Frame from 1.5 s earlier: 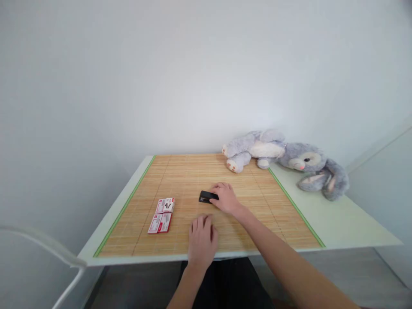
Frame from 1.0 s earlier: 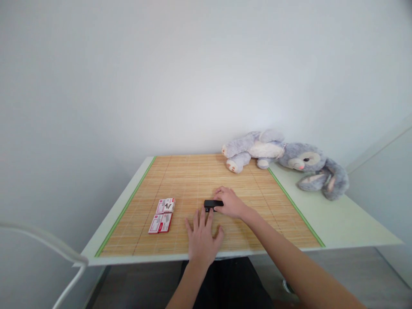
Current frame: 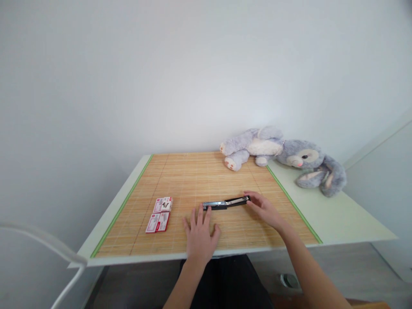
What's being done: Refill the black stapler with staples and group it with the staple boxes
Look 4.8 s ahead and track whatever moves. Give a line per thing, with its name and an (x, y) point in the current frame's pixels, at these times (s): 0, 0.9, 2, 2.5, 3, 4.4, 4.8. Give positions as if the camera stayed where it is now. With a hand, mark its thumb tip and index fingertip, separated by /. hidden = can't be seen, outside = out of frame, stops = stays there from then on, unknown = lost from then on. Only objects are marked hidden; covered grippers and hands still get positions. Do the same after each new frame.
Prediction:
red and white staple box: (162, 221) (205, 226) (225, 222) (214, 224) (222, 223) stops
strip of silver staples: hidden hidden (217, 223) (222, 222) (226, 221) (214, 210) (215, 211)
left hand: (214, 225)/(213, 207) (203, 231)/(203, 217) (213, 231)/(212, 221) (214, 231)/(212, 220) (213, 231)/(212, 221) (209, 216)/(208, 207) (210, 218)/(209, 209)
right hand: (249, 201)/(245, 195) (230, 219)/(227, 218) (231, 225)/(228, 213) (220, 221)/(218, 223) (232, 222)/(233, 224) (220, 211)/(217, 210) (218, 211)/(216, 211)

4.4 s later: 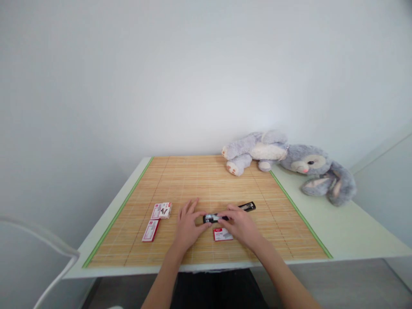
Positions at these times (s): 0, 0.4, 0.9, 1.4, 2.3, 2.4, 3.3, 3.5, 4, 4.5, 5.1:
black stapler: (223, 216) (222, 220) (221, 220) (221, 219) (220, 220) (220, 220) (221, 217) (231, 214) (232, 214) (228, 222) (224, 222)
red and white staple box: (223, 234) (223, 234) (223, 234) (223, 234) (223, 234) (223, 234) (223, 234) (223, 234) (211, 226) (212, 229) (216, 231)
left hand: (210, 223)/(208, 214) (211, 226)/(210, 217) (211, 226)/(210, 216) (210, 226)/(210, 216) (210, 226)/(210, 216) (210, 226)/(210, 216) (209, 222)/(209, 211) (213, 227)/(214, 217) (219, 231)/(215, 216) (218, 244)/(214, 221) (219, 243)/(218, 224)
right hand: (221, 220)/(218, 219) (219, 219)/(217, 219) (223, 224)/(225, 221) (229, 222)/(227, 209) (233, 214)/(234, 209) (229, 215)/(229, 209) (225, 221)/(225, 216) (234, 218)/(234, 214) (235, 218)/(235, 215) (233, 243)/(230, 223) (229, 241)/(228, 224)

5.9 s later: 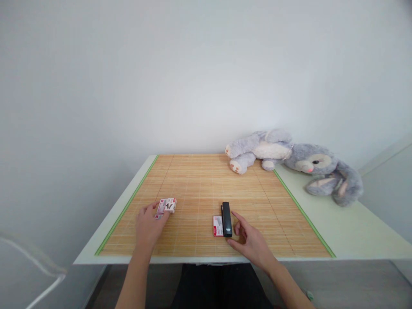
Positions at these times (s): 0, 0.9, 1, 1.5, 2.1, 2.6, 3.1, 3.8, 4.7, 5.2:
red and white staple box: (161, 206) (213, 220) (215, 222) (218, 225) (218, 226) (218, 225) (218, 225) hidden hidden hidden
red and white staple box: (156, 224) (156, 224) (156, 224) (156, 224) (156, 224) (156, 222) (195, 219) (218, 224) stops
left hand: (167, 209)/(160, 202) (215, 229)/(211, 214) (217, 231)/(213, 217) (217, 228)/(218, 225) (217, 230)/(219, 230) (168, 225)/(160, 218) (196, 223)/(190, 214) (215, 224)/(215, 220) (216, 225)/(216, 221) (173, 199)/(173, 200)
right hand: (232, 240)/(233, 213) (232, 239)/(230, 217) (232, 238)/(230, 218) (232, 237)/(229, 220) (230, 238)/(229, 222) (230, 238)/(229, 222) (229, 238)/(229, 222) (230, 238)/(228, 222) (229, 238)/(228, 222) (222, 241)/(232, 213)

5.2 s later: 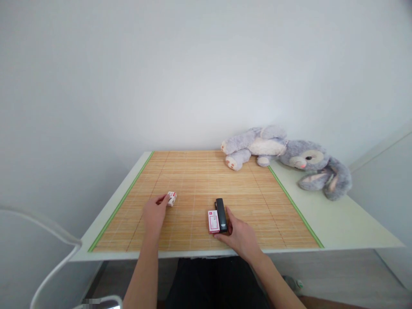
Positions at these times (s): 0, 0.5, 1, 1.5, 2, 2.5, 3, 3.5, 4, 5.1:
black stapler: (221, 215) (221, 216) (221, 215) (221, 214) (220, 214) (248, 209) (269, 207) (267, 205) stops
red and white staple box: (213, 221) (213, 221) (213, 221) (214, 217) (213, 221) (241, 213) (263, 212) (261, 210) stops
small white box with a dark picture: (171, 198) (211, 204) (212, 204) (211, 205) (211, 205) (236, 201) (256, 198) (255, 197) stops
left hand: (169, 196)/(168, 196) (211, 201)/(210, 197) (209, 200)/(208, 199) (214, 212)/(208, 201) (210, 211)/(205, 202) (244, 214)/(230, 201) (256, 212)/(251, 195) (259, 221)/(256, 198) unknown
right hand: (217, 236)/(227, 208) (216, 235)/(222, 208) (217, 235)/(222, 209) (220, 232)/(219, 214) (218, 235)/(219, 209) (248, 226)/(245, 215) (269, 225)/(265, 210) (268, 223)/(265, 213) (266, 222)/(265, 211) (267, 220)/(264, 208)

